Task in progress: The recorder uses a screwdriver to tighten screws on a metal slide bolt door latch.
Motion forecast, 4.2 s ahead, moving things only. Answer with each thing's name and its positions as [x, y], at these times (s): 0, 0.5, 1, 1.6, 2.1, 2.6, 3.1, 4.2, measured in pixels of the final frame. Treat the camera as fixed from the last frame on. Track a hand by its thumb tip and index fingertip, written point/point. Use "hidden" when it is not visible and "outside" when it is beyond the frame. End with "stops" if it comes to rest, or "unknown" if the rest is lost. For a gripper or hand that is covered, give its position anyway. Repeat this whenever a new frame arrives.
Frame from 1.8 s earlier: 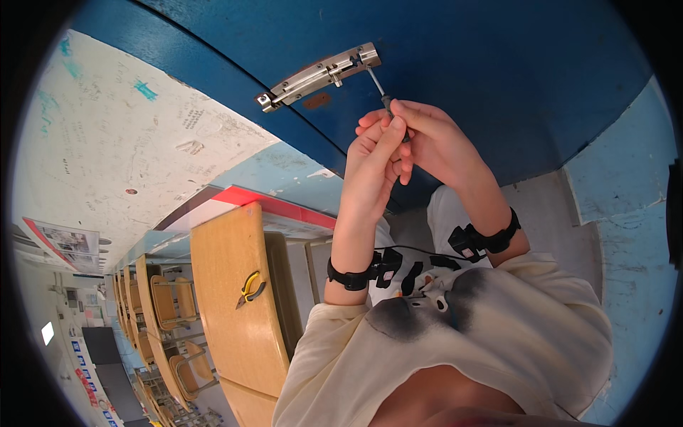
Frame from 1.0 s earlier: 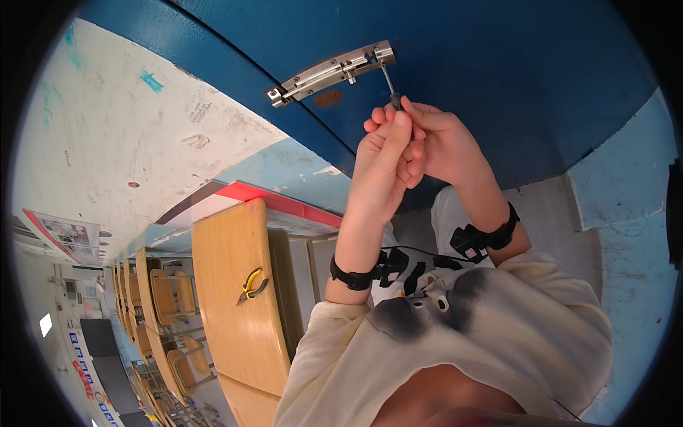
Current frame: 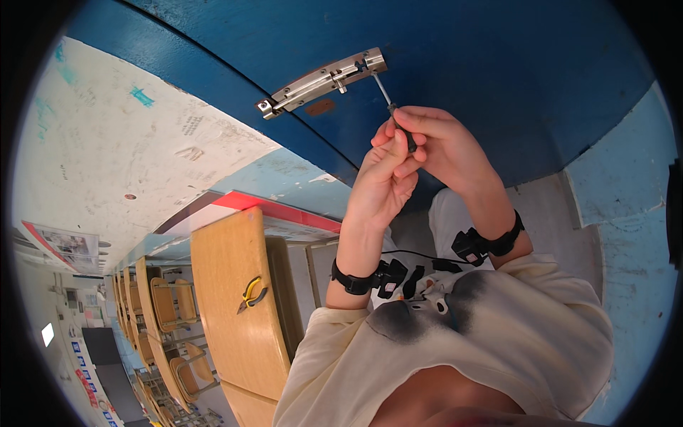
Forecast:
left hand: [388, 129]/[416, 138] [383, 123]/[412, 133] [380, 124]/[413, 137] [379, 116]/[407, 135] [378, 125]/[410, 136] [396, 118]/[419, 134] [385, 123]/[411, 136] [385, 123]/[414, 137]
right hand: [402, 108]/[410, 138] [403, 104]/[406, 137] [400, 103]/[384, 131] [403, 100]/[387, 125] [399, 101]/[395, 132] [408, 96]/[396, 127] [399, 105]/[380, 128] [400, 106]/[383, 129]

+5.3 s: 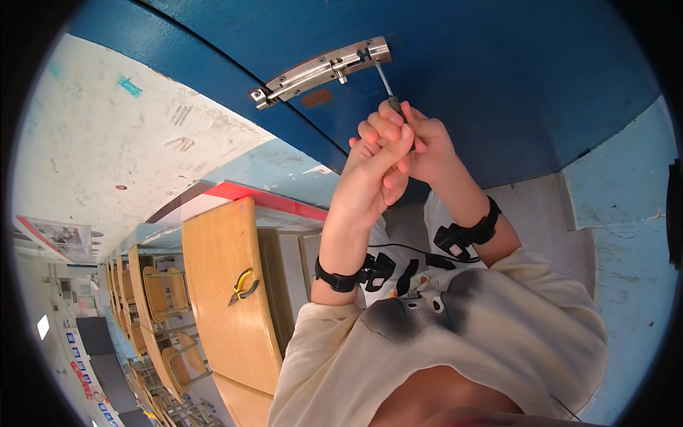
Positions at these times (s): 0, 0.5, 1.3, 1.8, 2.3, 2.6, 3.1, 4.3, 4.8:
black-handled screwdriver: [394, 102] [395, 103] [405, 85] [414, 71] [412, 74] [410, 76] [397, 94] [322, 110] [308, 102]
left hand: [399, 124]/[409, 139] [392, 119]/[418, 139] [349, 210]/[362, 216] [339, 216]/[351, 219] unknown
right hand: [405, 99]/[402, 133] [408, 92]/[389, 118] [402, 76]/[398, 103] [408, 66]/[420, 79] [413, 65]/[406, 86] [414, 63]/[408, 78] [395, 84]/[386, 109] [322, 102]/[315, 120] [305, 92]/[300, 112]

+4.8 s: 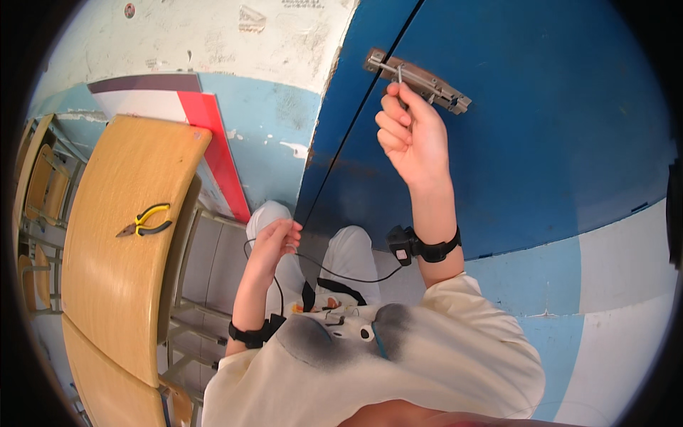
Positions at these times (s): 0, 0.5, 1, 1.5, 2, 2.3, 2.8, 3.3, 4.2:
black-handled screwdriver: [402, 94] [384, 92] [435, 79] [421, 61] [418, 67] [408, 67] [407, 74] [411, 68] [406, 68]
left hand: [289, 221]/[299, 229] [279, 225]/[291, 233] [262, 214]/[259, 224] [257, 253]/[249, 244] [250, 271]/[243, 256] stops
right hand: [404, 87]/[394, 95] [386, 84]/[375, 93] [426, 80]/[424, 68] [416, 64]/[411, 55] [410, 66]/[410, 58] [399, 67]/[401, 58] [390, 69]/[398, 65] [400, 69]/[404, 61] [414, 70]/[410, 60]

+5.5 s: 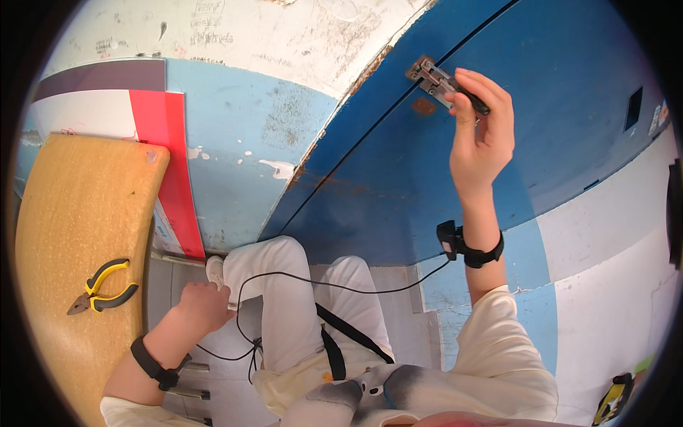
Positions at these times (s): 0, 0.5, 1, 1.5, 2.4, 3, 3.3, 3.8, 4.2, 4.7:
black-handled screwdriver: [460, 90] [459, 88] [464, 86] [466, 80] [455, 106] [437, 110] [437, 110] [429, 108] stops
right hand: [460, 91]/[465, 80] [469, 102]/[471, 87] [466, 94]/[473, 83] [477, 85]/[482, 77] [472, 112]/[486, 104] [435, 121]/[443, 108] [430, 118]/[440, 107] [418, 114]/[422, 104] [428, 122]/[427, 111] [430, 119]/[427, 113]

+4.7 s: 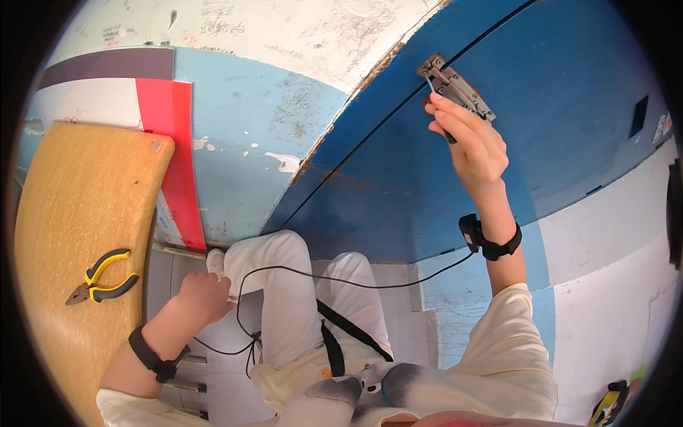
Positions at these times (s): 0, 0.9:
right hand: [439, 117]/[437, 110] [428, 113]/[450, 105]

